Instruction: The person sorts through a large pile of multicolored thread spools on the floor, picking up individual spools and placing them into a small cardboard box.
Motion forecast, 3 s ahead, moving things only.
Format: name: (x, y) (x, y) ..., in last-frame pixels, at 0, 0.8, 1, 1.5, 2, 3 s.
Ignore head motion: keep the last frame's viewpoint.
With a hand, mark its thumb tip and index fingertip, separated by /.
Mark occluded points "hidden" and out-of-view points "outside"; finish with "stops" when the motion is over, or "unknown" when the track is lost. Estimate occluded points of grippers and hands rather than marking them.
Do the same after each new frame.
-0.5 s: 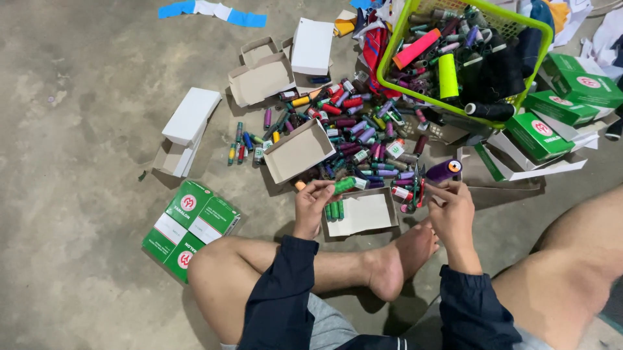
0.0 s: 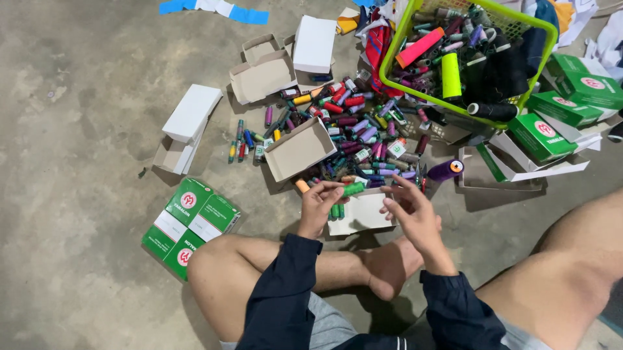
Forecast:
green thread spool: (353, 189) (361, 200) (354, 205) (345, 209) stops
left hand: (341, 189)/(342, 185) (341, 195)/(344, 199) (321, 202)/(320, 204) (326, 214)/(325, 216) (338, 216)/(333, 223) (330, 197)/(333, 195)
right hand: (387, 202)/(395, 173) (360, 206)/(364, 195) (351, 212)/(357, 207) (351, 207)/(352, 204) (352, 216)/(354, 205) (360, 212)/(360, 205)

